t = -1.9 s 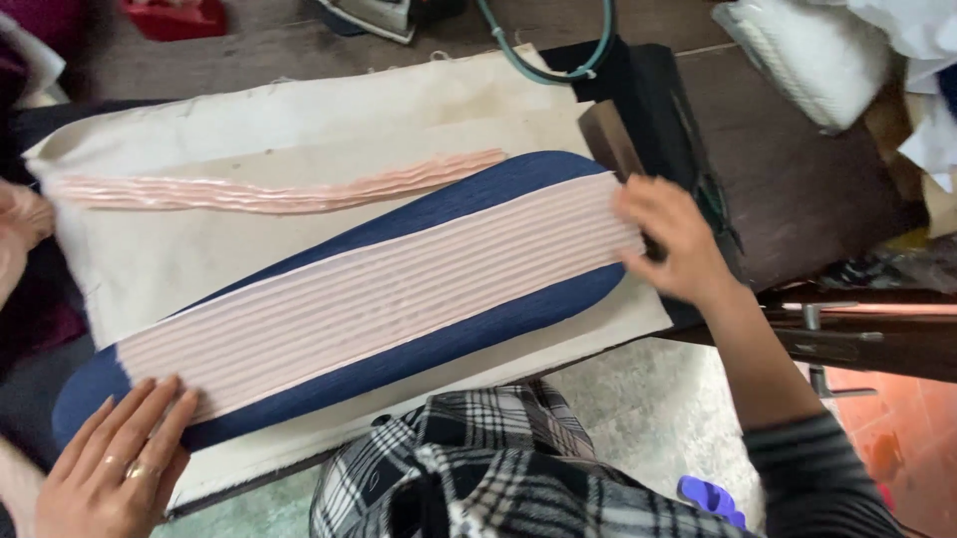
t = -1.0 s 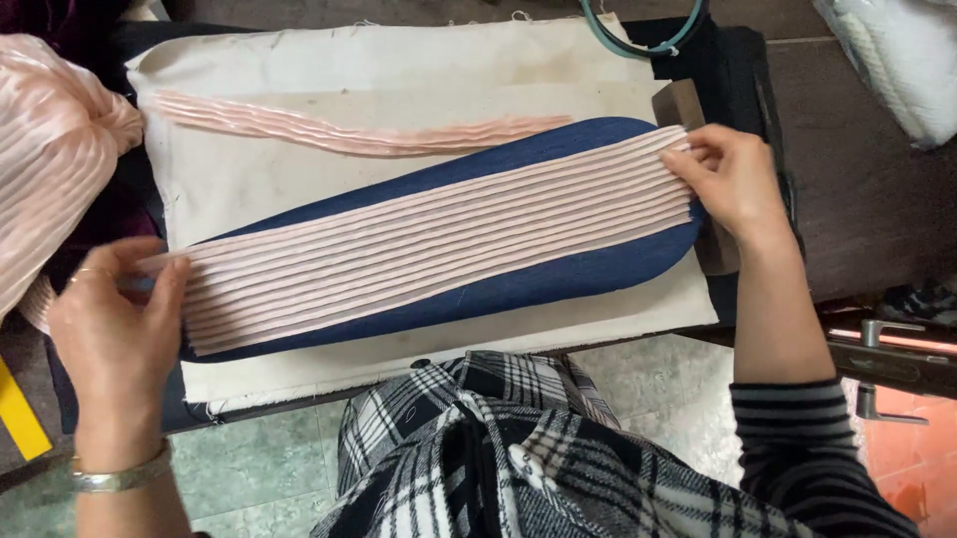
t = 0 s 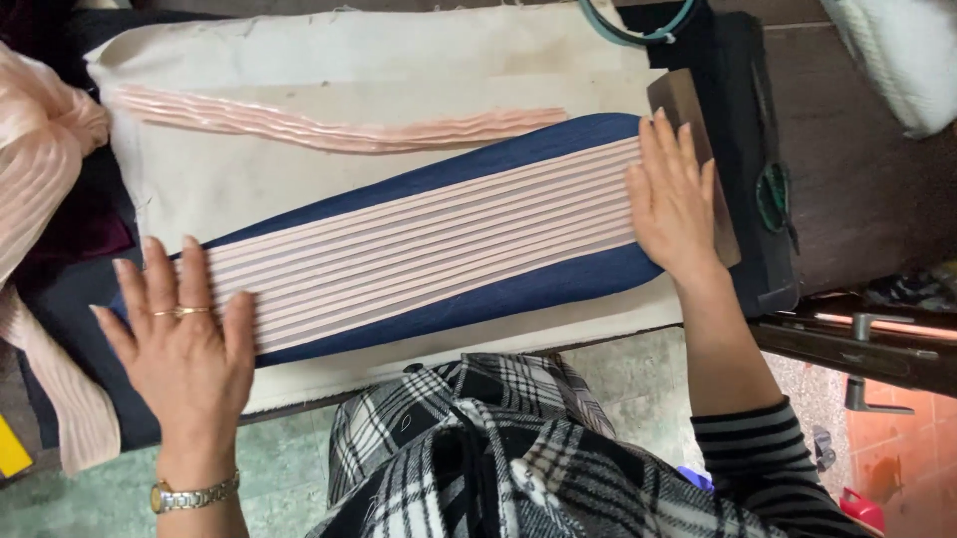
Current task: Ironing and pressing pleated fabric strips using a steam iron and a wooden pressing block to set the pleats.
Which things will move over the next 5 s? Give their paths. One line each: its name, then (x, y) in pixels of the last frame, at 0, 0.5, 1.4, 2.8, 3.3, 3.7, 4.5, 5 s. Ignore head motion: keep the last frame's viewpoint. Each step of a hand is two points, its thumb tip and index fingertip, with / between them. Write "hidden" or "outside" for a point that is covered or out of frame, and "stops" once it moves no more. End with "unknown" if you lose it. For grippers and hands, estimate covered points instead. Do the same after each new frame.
wide flat pink pleated strip: (426, 247) (426, 251) (445, 246) outside (118, 11) stops
pink pleated strip with curled edges: (336, 136) (336, 136) (336, 136) (336, 136) (329, 84) (427, 225) (351, 250) (361, 248)
left hand: (243, 292)/(191, 241) (221, 295)/(164, 247) (154, 288)/(140, 272) outside (241, 92)/(240, 91) (235, 224)/(190, 277) (465, 216)/(463, 204) (462, 215)/(477, 212)
right hand: (635, 167)/(645, 120) (634, 169)/(644, 122) (650, 161)/(674, 146) (402, 82)/(403, 69) (509, 54)/(504, 48) (637, 178)/(621, 194) (612, 207)/(612, 203) (621, 191)/(609, 196)

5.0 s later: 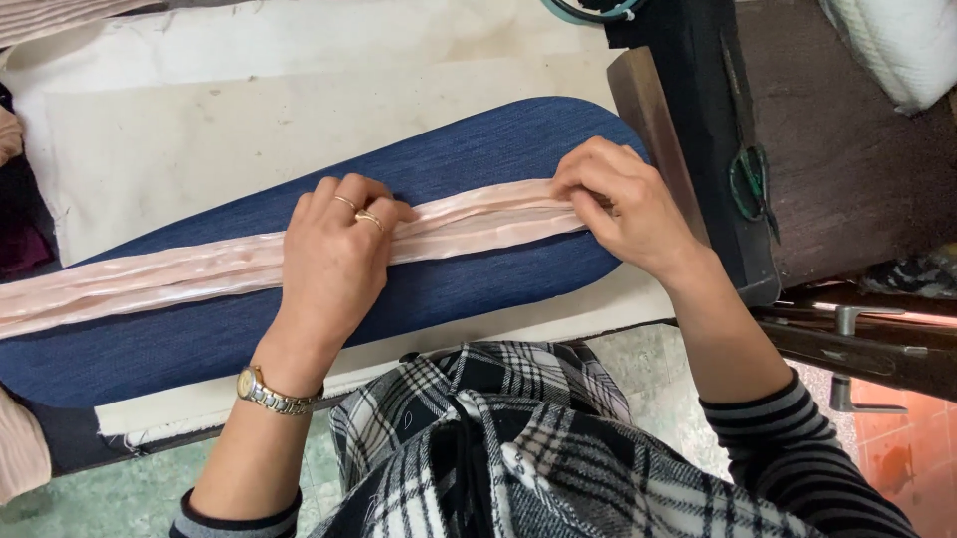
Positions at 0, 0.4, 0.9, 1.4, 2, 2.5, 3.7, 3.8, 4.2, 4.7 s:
pink pleated strip with curled edges: (269, 259) (273, 258) (288, 255) (293, 257) (282, 228) (268, 245) (273, 241) (276, 236) (295, 237) (292, 244)
left hand: (388, 217)/(403, 214) (426, 254)/(417, 200) (434, 254)/(429, 251) (423, 246)/(416, 240) (264, 247)/(267, 247) (239, 296)/(276, 284) (174, 324)/(189, 287) (252, 323)/(252, 279) (541, 259)/(541, 212) (530, 247)/(539, 206)
right hand: (563, 185)/(549, 191) (541, 233)/(539, 181) (539, 243)/(541, 224) (562, 232)/(557, 225) (579, 176)/(584, 176) (576, 189)/(567, 193) (612, 203)/(578, 202) (612, 202)/(578, 201) (614, 206)/(583, 208) outside

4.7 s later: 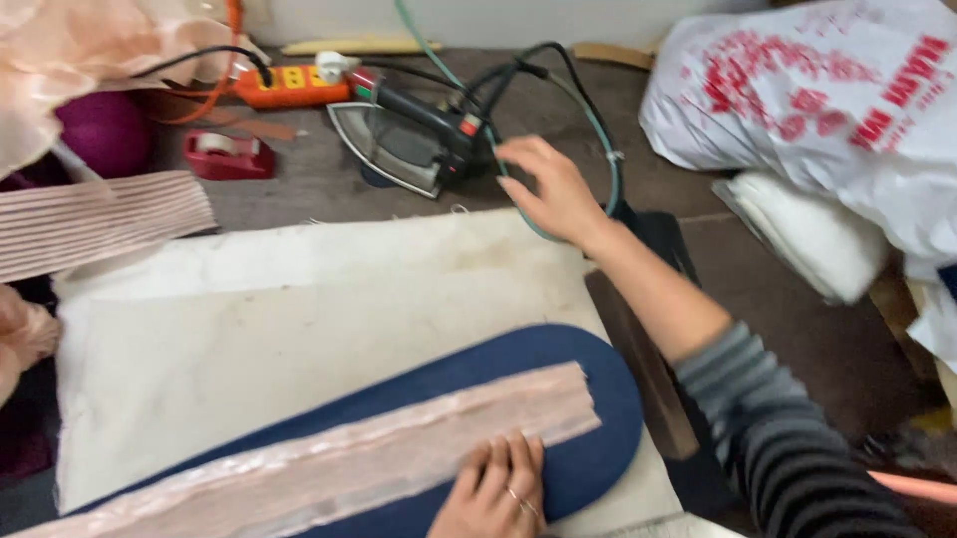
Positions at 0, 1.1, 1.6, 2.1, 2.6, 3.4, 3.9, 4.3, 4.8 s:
pink pleated strip with curled edges: (307, 478) (301, 457) (303, 447) (298, 448) (267, 475) (280, 485) (280, 482) (291, 480) (292, 484)
steam iron with red knob: (411, 138) (692, 327) (728, 517) (695, 495) (652, 514) outside outside outside outside
left hand: (535, 485)/(542, 443) (535, 496)/(534, 451) (532, 502)/(535, 458) (530, 506)/(533, 460) outside/(365, 522) outside outside outside outside
right hand: (506, 176)/(494, 154) (712, 286)/(743, 342) (728, 522)/(724, 504) (684, 501)/(714, 523) (623, 530)/outside outside outside outside outside

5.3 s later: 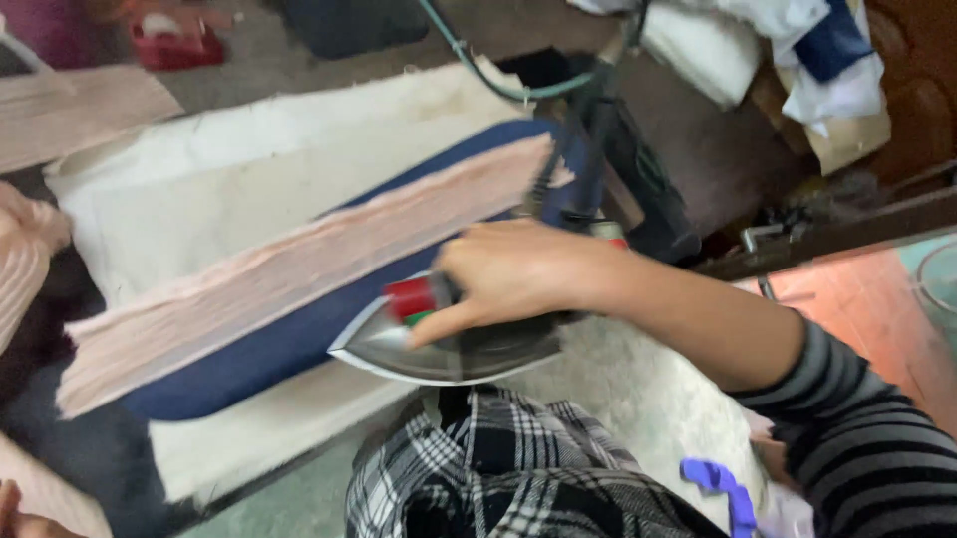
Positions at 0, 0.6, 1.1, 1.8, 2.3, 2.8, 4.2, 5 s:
pink pleated strip with curled edges: (314, 269) (314, 269) (314, 269) (314, 269) (314, 269) (314, 269) (359, 251) (470, 188)
steam iron with red knob: (456, 329) outside (376, 20) (405, 58) stops
dark wooden pressing block: (616, 194) (616, 194) (616, 194) (616, 194) (405, 251) (444, 246) (603, 134) (603, 134)
left hand: (70, 420)/(52, 384) (244, 426)/(230, 389) (184, 456)/(164, 439) (260, 316)/(263, 284) (170, 399)/(164, 368) (208, 366)/(217, 343) (238, 338)/(244, 315) (353, 303)/(350, 281)
right hand: (408, 346)/(487, 301) outside (396, 0)/outside (606, 158)/(619, 130) (442, 271)/(403, 221) (471, 263)/(432, 220) (561, 161)/(573, 157) (624, 46)/(615, 46)

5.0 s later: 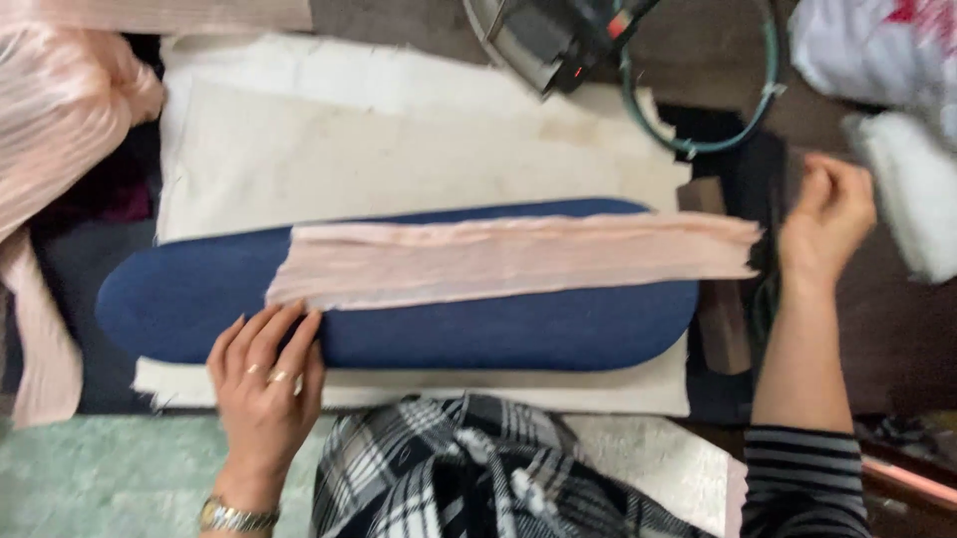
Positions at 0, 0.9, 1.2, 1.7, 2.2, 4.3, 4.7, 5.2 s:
pink pleated strip with curled edges: (516, 257) (463, 250) (466, 260) (466, 262) (472, 265) (498, 258) stops
steam iron with red knob: (553, 33) (536, 12) (610, 96) (518, 374) (488, 377) (515, 22) (522, 52) (522, 52)
left hand: (312, 335)/(319, 312) (298, 332)/(282, 301) (289, 334)/(278, 308) (255, 321)/(272, 311) (255, 315)/(270, 312) (206, 331)/(184, 299) (329, 289)/(288, 215) (247, 274)/(209, 217)
right hand: (812, 169)/(800, 162) outside (630, 14)/(673, 67) (503, 372)/(525, 350) (448, 375)/(491, 384) outside outside (699, 280)/(731, 260)

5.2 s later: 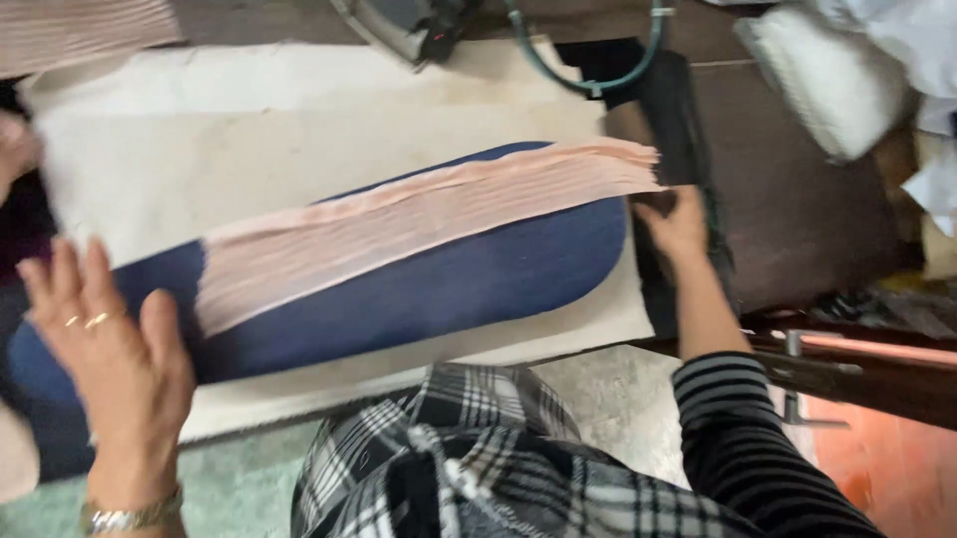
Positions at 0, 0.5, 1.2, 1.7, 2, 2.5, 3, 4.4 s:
pink pleated strip with curled edges: (434, 214) (434, 214) (434, 214) (442, 215) (433, 212) (438, 202) (343, 303) (287, 321)
dark wooden pressing block: (646, 209) (446, 228) (331, 291) (128, 129) (194, 143) stops
left hand: (158, 295)/(93, 244) (92, 315)/(24, 272) (331, 333)/(304, 264) (143, 171)/(94, 119) (189, 176)/(172, 127) (279, 218)/(278, 204) (93, 319)/(101, 336) (446, 255)/(446, 255)
right hand: (638, 207)/(663, 180) (480, 263)/(452, 162) (415, 197)/(391, 181) (573, 148)/(565, 139) (481, 182)/(466, 160) (472, 192)/(466, 170) (532, 275)/(519, 232) (509, 235)/(491, 228)

